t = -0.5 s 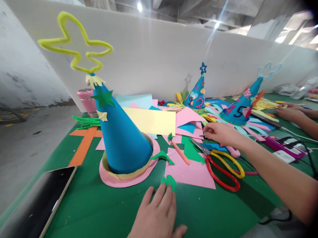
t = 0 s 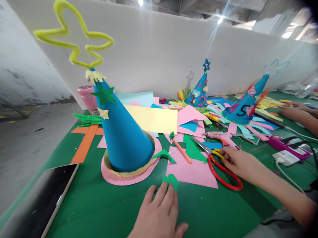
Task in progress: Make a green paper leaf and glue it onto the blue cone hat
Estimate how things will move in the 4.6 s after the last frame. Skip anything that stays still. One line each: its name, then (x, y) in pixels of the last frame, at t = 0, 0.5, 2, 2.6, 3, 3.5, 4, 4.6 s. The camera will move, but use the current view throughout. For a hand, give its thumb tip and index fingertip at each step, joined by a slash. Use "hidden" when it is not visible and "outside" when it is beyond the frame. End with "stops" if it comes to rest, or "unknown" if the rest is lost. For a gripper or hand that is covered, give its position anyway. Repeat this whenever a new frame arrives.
pale yellow paper sheet: (149, 120) (149, 120) (148, 113) (148, 116) (148, 121) stops
folded pink paper sheet: (191, 115) (191, 115) (191, 115) (191, 115) (182, 115) (180, 113) (185, 113) (185, 117)
right hand: (224, 159)/(222, 158) (208, 154)/(204, 152) (172, 104)/(173, 103) (174, 109)/(172, 107) (182, 128)/(174, 119) (183, 114)/(182, 109) (182, 126)/(180, 122) (197, 127)/(192, 116)

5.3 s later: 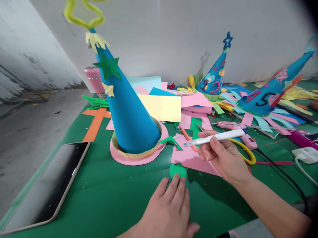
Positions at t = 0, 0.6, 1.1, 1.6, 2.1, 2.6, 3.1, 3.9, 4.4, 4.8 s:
white marker with blue end: (218, 137) (204, 152) (205, 150) (213, 144) (205, 153) (209, 150) (228, 140) (192, 180) (204, 177) (212, 152)
translucent marker cap: (189, 143) (183, 161) (184, 158) (191, 148) (185, 161) (186, 161) (189, 205) hidden hidden (187, 215)
left hand: (197, 225)/(189, 192) (175, 171)/(174, 159) (158, 165)/(160, 171) (141, 177)/(137, 180) (185, 171)/(184, 160) (178, 164)/(173, 170) (190, 209)/(186, 201) (182, 203)/(181, 202) (182, 200)/(183, 196) (186, 213)/(181, 207)
right hand: (212, 138)/(201, 137) (195, 153)/(192, 157) (197, 150)/(193, 151) (205, 142)/(201, 143) (194, 155)/(190, 156) (214, 140)/(209, 147) (215, 138)/(211, 140) (182, 173)/(171, 164) (186, 170)/(177, 160) (197, 152)/(192, 150)

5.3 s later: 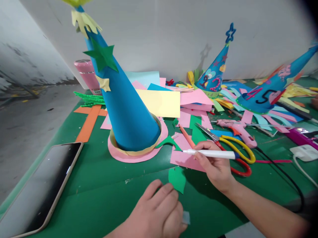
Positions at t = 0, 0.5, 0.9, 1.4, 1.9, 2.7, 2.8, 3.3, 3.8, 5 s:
white marker with blue end: (212, 154) (210, 167) (199, 181) (191, 182) (168, 163) (201, 219) (201, 218) (202, 220) (200, 217) (200, 217)
translucent marker cap: (186, 218) (168, 176) (172, 190) (169, 191) hidden hidden hidden hidden hidden hidden
orange marker: (187, 138) (187, 138) (187, 138) (187, 138) (187, 138) (187, 138) (196, 147) (189, 144) (188, 156) (185, 158)
small green paper scrap: (175, 123) (175, 123) (175, 123) (175, 123) (175, 123) (180, 130) hidden hidden hidden hidden
left hand: (183, 213)/(180, 206) (168, 183)/(173, 176) (170, 194)/(175, 190) (175, 199)/(177, 183) (161, 177)/(163, 177) (179, 206)/(181, 208) (179, 206)/(181, 209) (175, 206)/(180, 209) (178, 202)/(183, 205) (180, 206)/(182, 207)
right hand: (197, 154)/(195, 152) (201, 167)/(196, 168) (188, 189)/(185, 184) (179, 194)/(176, 186) (192, 134)/(191, 128) (187, 133)/(182, 127) (191, 131)/(185, 129) (192, 145)/(185, 148) (182, 165)/(182, 167) (181, 166)/(181, 169)

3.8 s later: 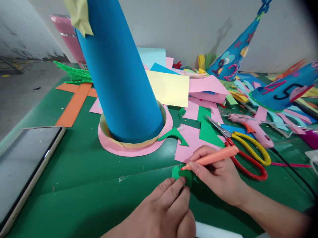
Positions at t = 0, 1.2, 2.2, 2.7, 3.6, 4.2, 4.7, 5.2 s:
white marker with blue end: (214, 232) (213, 231) (212, 230) (213, 231) (210, 232) (211, 235) outside outside
orange marker: (211, 158) (208, 159) (206, 159) (205, 160) (205, 166) (204, 169) (205, 172) (205, 175)
left hand: (186, 211)/(189, 212) (187, 214)/(188, 214) (187, 214)/(188, 214) (187, 216)/(188, 217) (189, 225)/(187, 221) (187, 222)/(185, 218) (188, 226)/(186, 221) (187, 228)/(185, 222)
right hand: (191, 164)/(191, 166) (189, 165)/(190, 169) (187, 165)/(186, 165) (186, 167)/(186, 167) (185, 173)/(182, 168) (185, 176)/(181, 171) (185, 180)/(181, 177) (185, 184)/(182, 184)

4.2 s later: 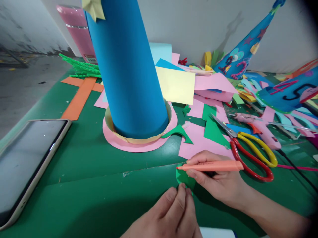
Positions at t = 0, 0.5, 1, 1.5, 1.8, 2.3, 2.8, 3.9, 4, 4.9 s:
white marker with blue end: (215, 233) (215, 236) (216, 237) (216, 237) outside (182, 152) (165, 139) (170, 158) (166, 152) (189, 166)
orange marker: (211, 167) (211, 170) (211, 172) (211, 174) (211, 174) (210, 173) (249, 148) (234, 153) (230, 151) (238, 174)
left hand: (191, 219)/(189, 215) (192, 222)/(189, 218) (191, 225)/(188, 218) (189, 224)/(190, 218) (192, 226)/(192, 224) (172, 166)/(173, 167) (162, 156)/(164, 157) (158, 168)/(164, 170) (158, 165)/(163, 162) (168, 174)/(176, 183)
right hand: (189, 173)/(186, 168) (189, 177)/(186, 174) (189, 181)/(186, 181) (189, 184)/(185, 183) (189, 185)/(184, 183) (191, 185)/(188, 185) (227, 147)/(225, 143) (225, 146)/(212, 145) (223, 145)/(211, 144) (225, 166)/(221, 178)

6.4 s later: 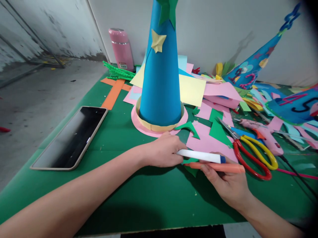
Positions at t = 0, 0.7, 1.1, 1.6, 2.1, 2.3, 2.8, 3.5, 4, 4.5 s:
orange marker: (215, 167) (215, 165) (216, 166) (218, 166) (220, 167) (220, 166) (223, 162) (216, 166) (216, 166) (219, 166)
left hand: (178, 157)/(181, 164) (177, 156)/(183, 164) (177, 155)/(184, 165) (177, 155)/(182, 164) (177, 156)/(181, 164) (177, 157)/(184, 164) (178, 157)/(185, 164) (178, 157)/(188, 165) (177, 157)/(188, 164) (177, 156)/(185, 164)
right hand: (201, 167)/(196, 167) (202, 167)/(200, 168) (202, 166)/(202, 170) (204, 165)/(208, 172) (205, 165)/(210, 171) (205, 165)/(209, 171) (211, 161)/(209, 166) (203, 166)/(201, 166) (203, 166)/(200, 168) (205, 166)/(206, 169)

